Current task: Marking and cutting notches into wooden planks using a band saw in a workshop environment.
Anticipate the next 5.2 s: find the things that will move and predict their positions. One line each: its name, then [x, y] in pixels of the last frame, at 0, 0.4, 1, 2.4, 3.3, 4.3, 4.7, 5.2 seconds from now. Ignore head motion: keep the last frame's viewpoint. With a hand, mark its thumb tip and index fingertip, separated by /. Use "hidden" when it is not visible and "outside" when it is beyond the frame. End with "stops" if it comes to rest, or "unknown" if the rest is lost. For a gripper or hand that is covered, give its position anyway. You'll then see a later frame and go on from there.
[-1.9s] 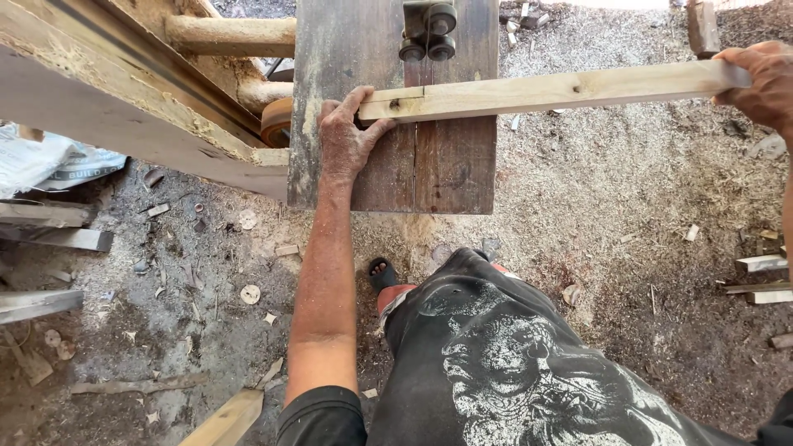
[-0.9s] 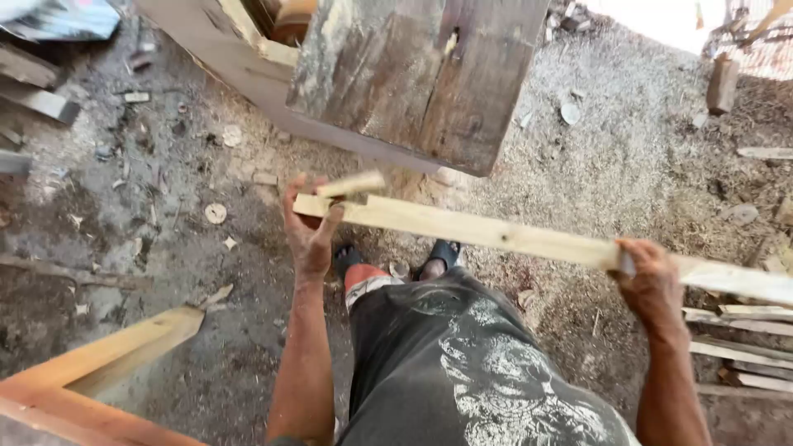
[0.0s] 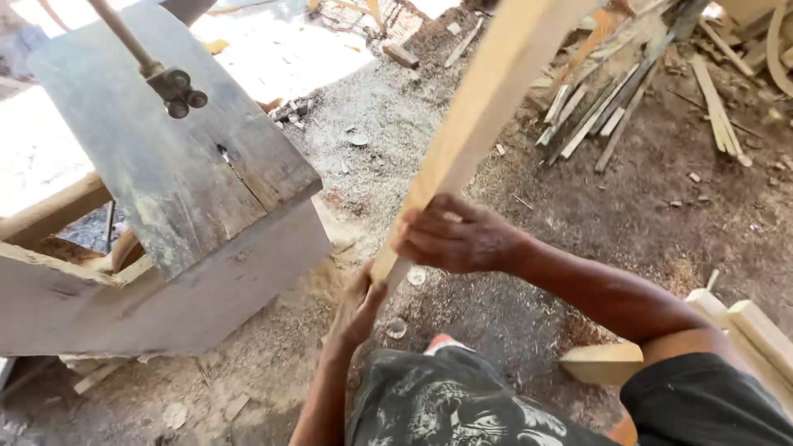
long pale wooden plank: [477, 111] [411, 127] [316, 216] [382, 305] [381, 301] [379, 300] stops
small wooden offcut: [324, 321] [339, 330] stops
left hand: [376, 293]/[376, 279] [393, 288]/[422, 281] [399, 318]/[449, 253] [332, 232]/[304, 206] stops
right hand: [417, 235]/[395, 245] [440, 271]/[461, 223] [583, 416]/[590, 391] outside/[498, 443] outside/[502, 443] outside/[508, 441] outside/[500, 442] outside/[504, 428]

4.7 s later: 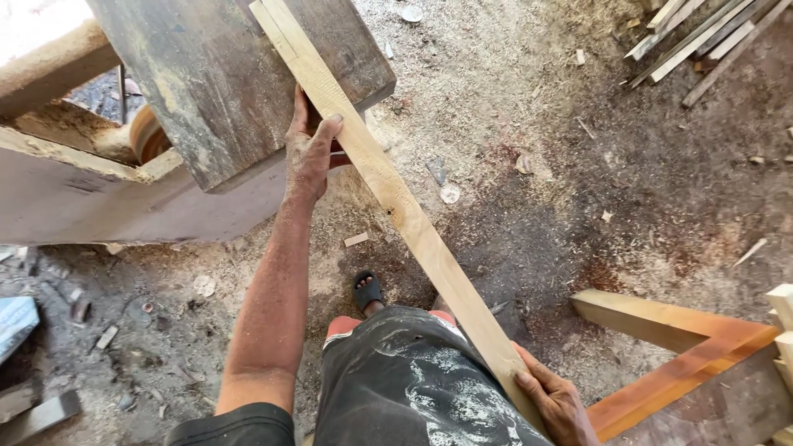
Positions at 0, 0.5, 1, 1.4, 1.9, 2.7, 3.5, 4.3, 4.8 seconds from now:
long pale wooden plank: [399, 204] [403, 200] [391, 190] [390, 187] [389, 181] [386, 178] [408, 161] [390, 180] [380, 168]
left hand: [338, 121]/[297, 81] [341, 117]/[297, 77] [329, 105]/[288, 63] [332, 102]/[292, 62] [335, 102]/[294, 61] [333, 101]/[292, 63] [350, 85]/[307, 56] [335, 99]/[297, 66] [332, 94]/[297, 62]
right hand: [522, 372]/[518, 347] [529, 362]/[524, 336] [511, 359]/[509, 334] [511, 356]/[508, 331] [511, 348]/[508, 323] [507, 339]/[503, 315] [519, 311]/[517, 292] [502, 328]/[498, 305] [493, 330]/[492, 306]

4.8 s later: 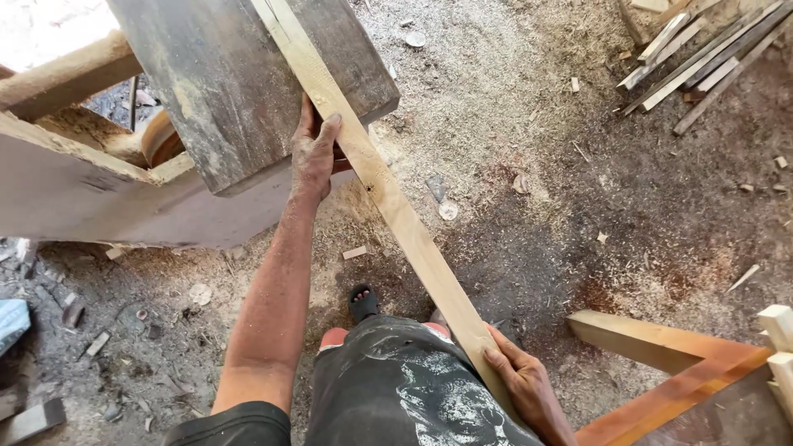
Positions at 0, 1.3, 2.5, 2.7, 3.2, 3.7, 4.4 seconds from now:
long pale wooden plank: [382, 188] [385, 184] [390, 179] [388, 180] [390, 176] [467, 250] [429, 193]
left hand: [338, 118]/[306, 89] [345, 121]/[309, 93] [340, 125]/[314, 98] [340, 125]/[313, 99] [340, 120]/[316, 91] [400, 191]/[421, 189] [349, 151]/[380, 161]
right hand: [490, 351]/[490, 328] [496, 336]/[493, 313] [501, 321]/[497, 301] [500, 319]/[496, 300] [497, 315]/[495, 296] [581, 370]/[576, 396] [493, 265]/[506, 218]

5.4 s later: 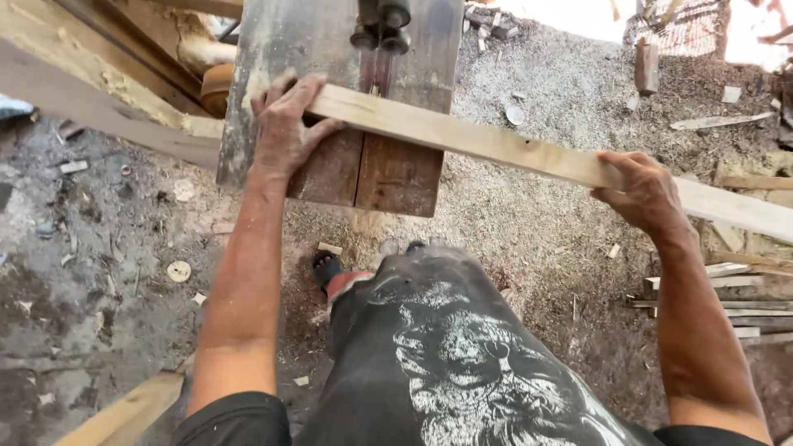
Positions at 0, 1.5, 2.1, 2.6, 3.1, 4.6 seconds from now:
long pale wooden plank: [539, 156] [544, 149] [535, 131] [537, 131] [540, 119] [585, 211]
small wooden offcut: hidden hidden hidden hidden [358, 92] [203, 276]
left hand: [346, 130]/[325, 81] [358, 128]/[335, 83] [362, 126]/[335, 83] [359, 124]/[333, 81] [363, 120]/[333, 77] [320, 244]/[312, 241]
right hand: [594, 197]/[600, 161] [608, 186]/[613, 150] [622, 167]/[626, 126] [618, 169]/[622, 128] [622, 153]/[627, 115] [651, 256]/[665, 225]

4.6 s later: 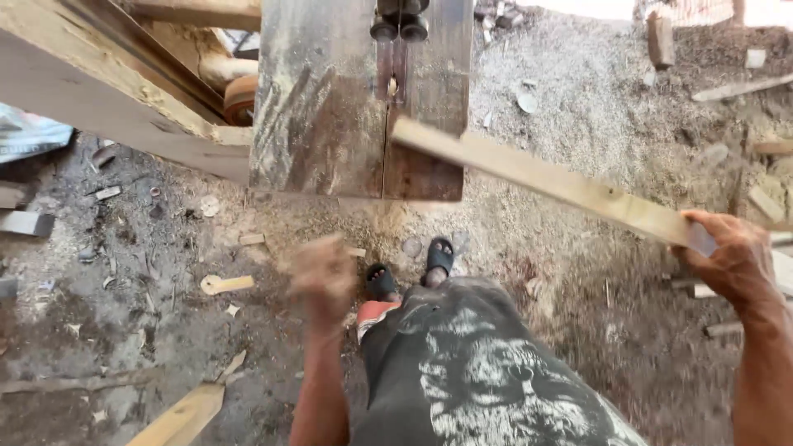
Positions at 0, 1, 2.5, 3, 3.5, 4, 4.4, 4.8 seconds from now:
long pale wooden plank: [601, 201] [633, 166] [626, 157] [627, 164] [625, 178] [623, 188] [617, 200] [609, 205]
small wooden offcut: [233, 284] [221, 258] stops
left hand: [344, 246]/[337, 244] [485, 136]/[471, 100] [491, 137]/[473, 102] [490, 138]/[474, 102] [490, 140]/[478, 104] stops
right hand: [671, 243]/[684, 211] [686, 207]/[692, 167] [695, 197]/[699, 157] [689, 209]/[694, 171] [684, 226]/[691, 187] [677, 237]/[689, 197] [670, 256]/[684, 217] [664, 266]/[677, 229]

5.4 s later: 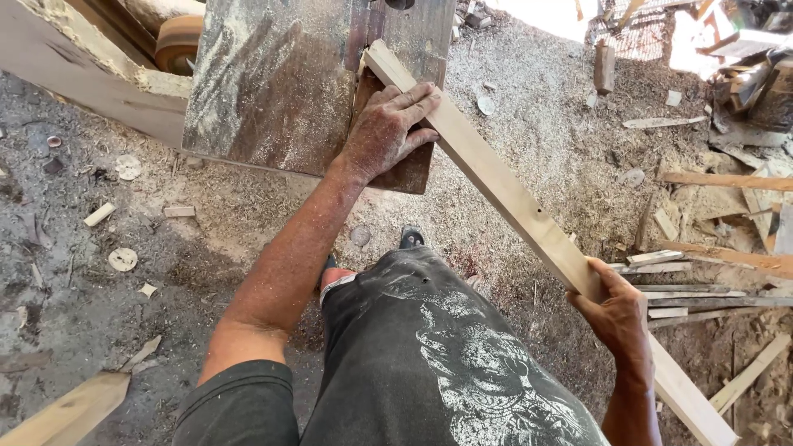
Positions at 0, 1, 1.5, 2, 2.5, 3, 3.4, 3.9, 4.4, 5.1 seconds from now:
long pale wooden plank: [533, 223] [510, 239] [637, 206] [646, 230] [515, 243] [519, 243] [546, 193] [552, 130] [551, 125] [549, 122]
left hand: [435, 139]/[435, 98] [440, 141]/[448, 102] [501, 259]/[516, 232] [513, 276]/[497, 231] [475, 270]/[452, 230] [489, 269]/[482, 220] [455, 172]/[442, 124] [460, 112]/[447, 64] stops
right hand: [569, 293]/[588, 259] [532, 321]/[556, 290] [562, 304]/[591, 291] [588, 255]/[605, 218] [603, 267]/[615, 262] [576, 301]/[602, 269] [604, 240]/[630, 211] [622, 183]/[649, 154] stops

